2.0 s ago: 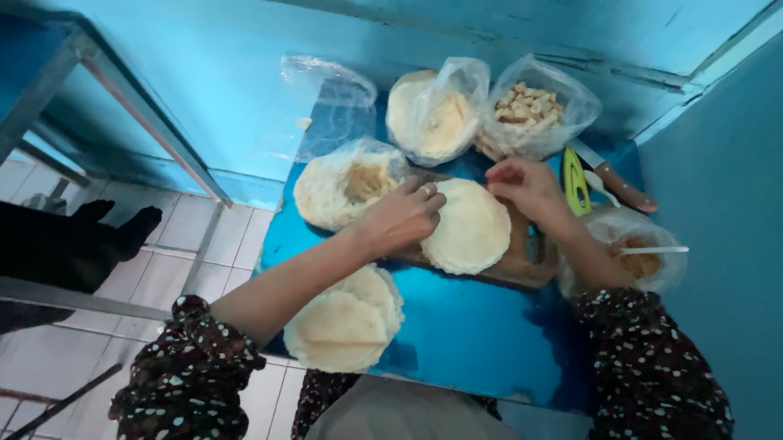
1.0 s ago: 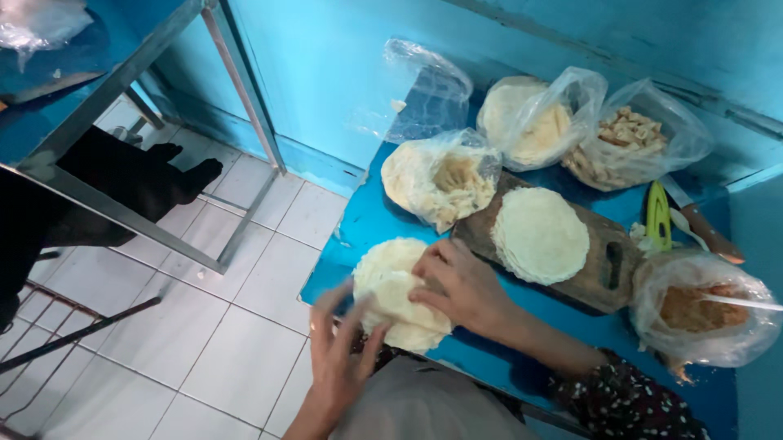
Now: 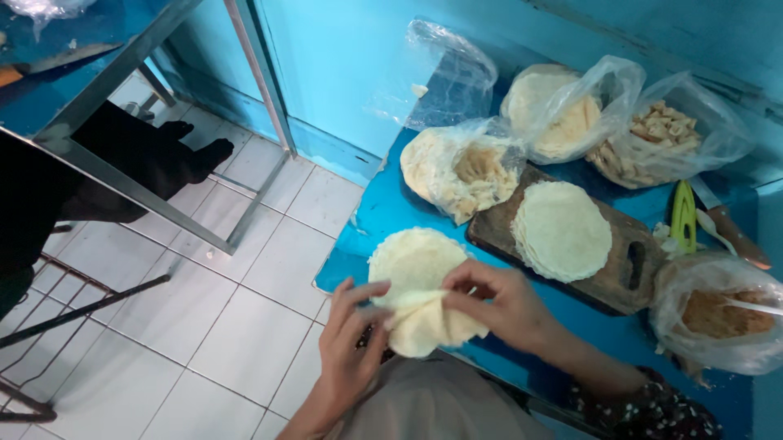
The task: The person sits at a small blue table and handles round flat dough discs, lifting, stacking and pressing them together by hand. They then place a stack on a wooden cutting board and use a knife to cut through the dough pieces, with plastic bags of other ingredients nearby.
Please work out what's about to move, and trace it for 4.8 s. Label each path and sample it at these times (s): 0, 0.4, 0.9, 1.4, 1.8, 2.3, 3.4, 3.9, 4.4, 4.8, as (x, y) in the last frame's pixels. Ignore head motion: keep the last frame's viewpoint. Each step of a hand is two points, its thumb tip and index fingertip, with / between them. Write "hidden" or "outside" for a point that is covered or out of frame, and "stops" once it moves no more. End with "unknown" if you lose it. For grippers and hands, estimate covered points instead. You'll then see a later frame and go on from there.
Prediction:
thin round pale dough disc: (426, 320) (433, 294) (485, 266) (464, 258) (430, 223) (453, 259) (708, 239) (585, 286) (587, 232) (553, 238)
thin round pale dough disc: hidden hidden hidden hidden hidden hidden (419, 267) (474, 302) stops
left hand: (389, 321)/(386, 311) (401, 304)/(401, 287) (402, 292)/(407, 265) (405, 296)/(400, 265) (450, 275)/(424, 240) (455, 262)/(447, 255) (374, 229)/(381, 235) (545, 300)/(554, 241) (558, 185)/(566, 179) (498, 263)/(509, 250)
right hand: (447, 299)/(445, 290) (452, 303)/(448, 270) (543, 239)/(539, 228) (498, 214)/(476, 213) (448, 249)/(438, 218) (481, 229)/(459, 222) (760, 206)/(756, 190) (579, 270)/(571, 242) (625, 217)/(625, 193) (558, 277)/(559, 267)

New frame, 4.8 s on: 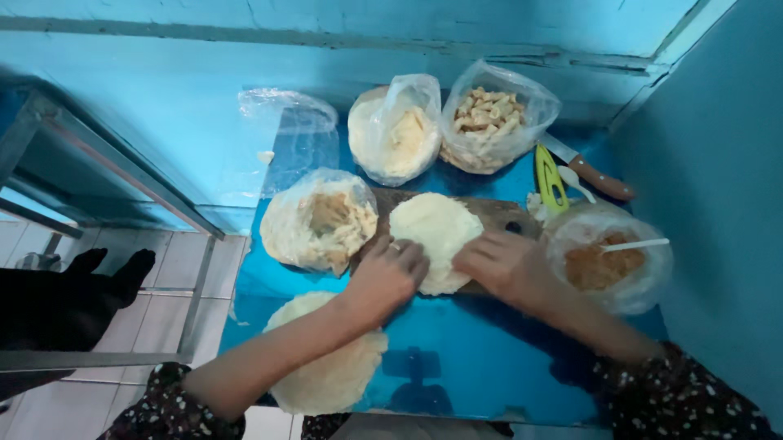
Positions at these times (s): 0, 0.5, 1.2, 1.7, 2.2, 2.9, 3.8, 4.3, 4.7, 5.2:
thin round pale dough disc: (335, 367) (335, 367) (335, 367) (289, 347) (329, 325) (343, 299) (424, 250) (434, 241) (437, 242) (441, 244)
left hand: (414, 277)/(420, 262) (417, 289)/(425, 264) (364, 284)/(371, 257) (264, 357)/(256, 341) (355, 324)/(355, 309) (340, 331)/(335, 307) (411, 237)/(401, 238) (410, 280)/(424, 256) (402, 272)/(416, 248) (413, 244)/(415, 223)
right hand: (464, 273)/(460, 264) (463, 285)/(464, 274) (492, 245)/(487, 231) (348, 321)/(343, 312) (383, 293)/(371, 280) (387, 259)/(377, 257) (479, 214)/(472, 211) (481, 264)/(475, 256) (479, 275)/(468, 266) (476, 223)/(475, 212)

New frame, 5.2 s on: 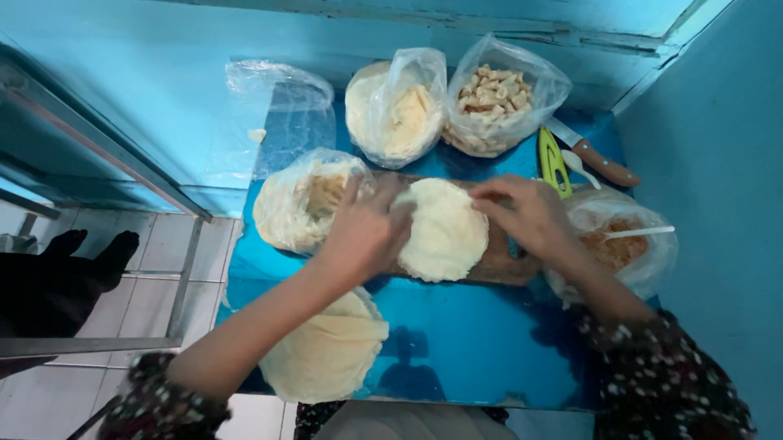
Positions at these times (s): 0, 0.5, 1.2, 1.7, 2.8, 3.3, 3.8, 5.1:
thin round pale dough disc: (340, 330) (340, 330) (340, 330) (340, 330) (340, 330) (340, 330) (330, 317) (453, 255)
left hand: (409, 228)/(412, 206) (395, 199)/(401, 185) (401, 203)/(397, 190) (439, 273)/(428, 258) (419, 241)/(409, 201) (386, 217)/(388, 188) (247, 338)/(240, 317) (417, 267)/(419, 247)
right hand: (474, 206)/(473, 195) (452, 196)/(458, 188) (455, 242)/(452, 229) (467, 254)/(461, 242) (487, 234)/(471, 219) (494, 219)/(489, 208) (372, 301)/(375, 294) (459, 269)/(453, 216)

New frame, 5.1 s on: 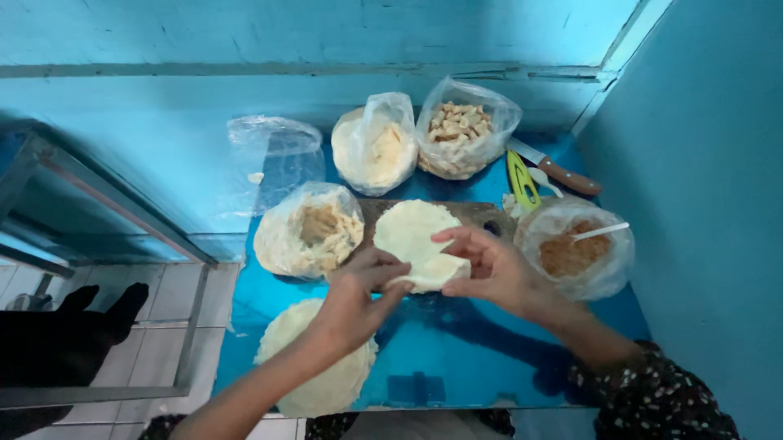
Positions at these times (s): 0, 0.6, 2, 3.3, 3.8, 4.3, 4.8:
thin round pale dough disc: (434, 271) (451, 194) (432, 203) (422, 242) stops
left hand: (407, 288)/(408, 270) (397, 217)/(398, 209) (434, 212)/(444, 196) (391, 223)/(394, 219) (388, 233)/(388, 222) (397, 239)/(399, 224) (396, 278)/(418, 258)
right hand: (447, 287)/(438, 239) (469, 180)/(470, 133) (444, 198)/(443, 164) (432, 226)/(431, 200) (444, 229)/(442, 212) (475, 240)/(475, 231) (467, 242)/(463, 227)

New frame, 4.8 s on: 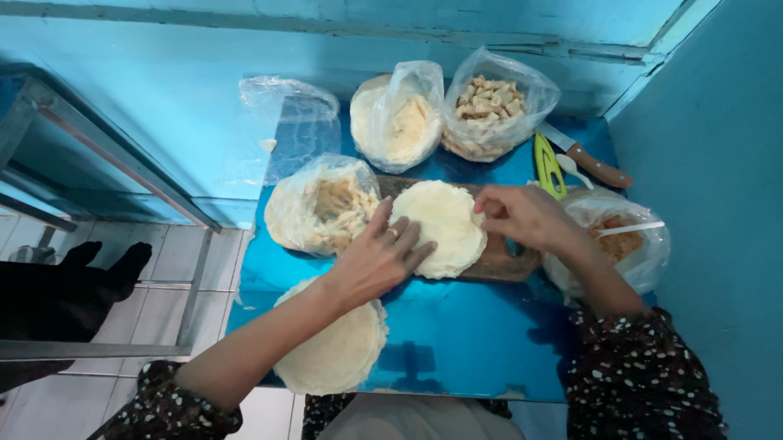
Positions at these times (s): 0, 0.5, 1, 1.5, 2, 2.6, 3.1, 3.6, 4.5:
knife with a brown wooden handle: (582, 156) (582, 156) (582, 156) (582, 156) (586, 153) (509, 228) (522, 257) (466, 266) (460, 283)
left hand: (407, 258)/(431, 239) (402, 260)/(428, 244) (397, 263)/(431, 249) (397, 269)/(423, 247) (412, 277)/(433, 258) (427, 276)/(448, 255) (416, 188)/(453, 146) (407, 186)/(472, 155) (407, 251)/(472, 242)
right hand: (483, 226)/(480, 211) (480, 238)/(464, 230) (495, 231)/(490, 225) (607, 152)/(612, 138) (585, 155)/(604, 163) (541, 287)/(543, 246) (539, 310)/(556, 272) (472, 324)/(483, 285) (463, 337)/(466, 294)

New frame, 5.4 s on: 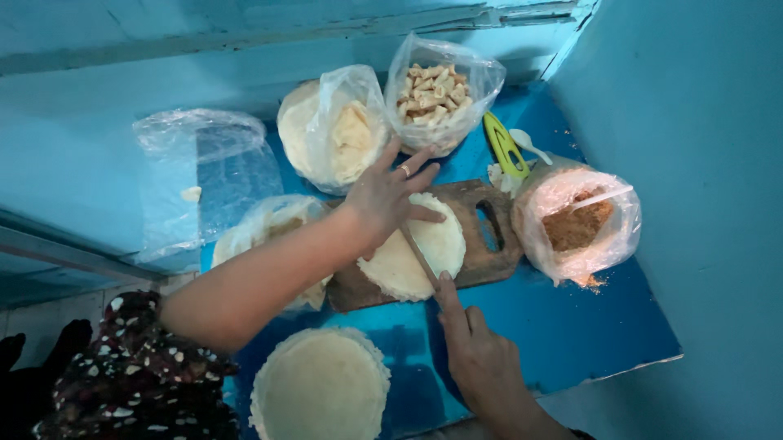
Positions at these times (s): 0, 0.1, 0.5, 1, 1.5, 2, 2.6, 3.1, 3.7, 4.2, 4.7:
knife with a brown wooden handle: (432, 276) (432, 281) (425, 293) (424, 294) (421, 280) (429, 278) (424, 269) (433, 283) (414, 258) (432, 282) (417, 264)
left hand: (360, 256)/(440, 220) (359, 256)/(439, 221) (345, 174)/(438, 156) (363, 241)/(434, 220) (358, 278)/(431, 241) (362, 265)/(436, 227) (360, 265)/(431, 227) (364, 266)/(434, 229) (375, 247)/(431, 226) (370, 254)/(430, 224) (361, 256)/(430, 224)
right hand: (442, 323)/(444, 280) (444, 325)/(443, 282) (438, 339)/(439, 297) (437, 336)/(435, 296) (444, 328)/(431, 282) (446, 317)/(435, 274) (443, 316)/(432, 272) (454, 328)/(440, 283) (446, 316)/(427, 268) (452, 327)/(435, 281) (447, 319)/(427, 270)

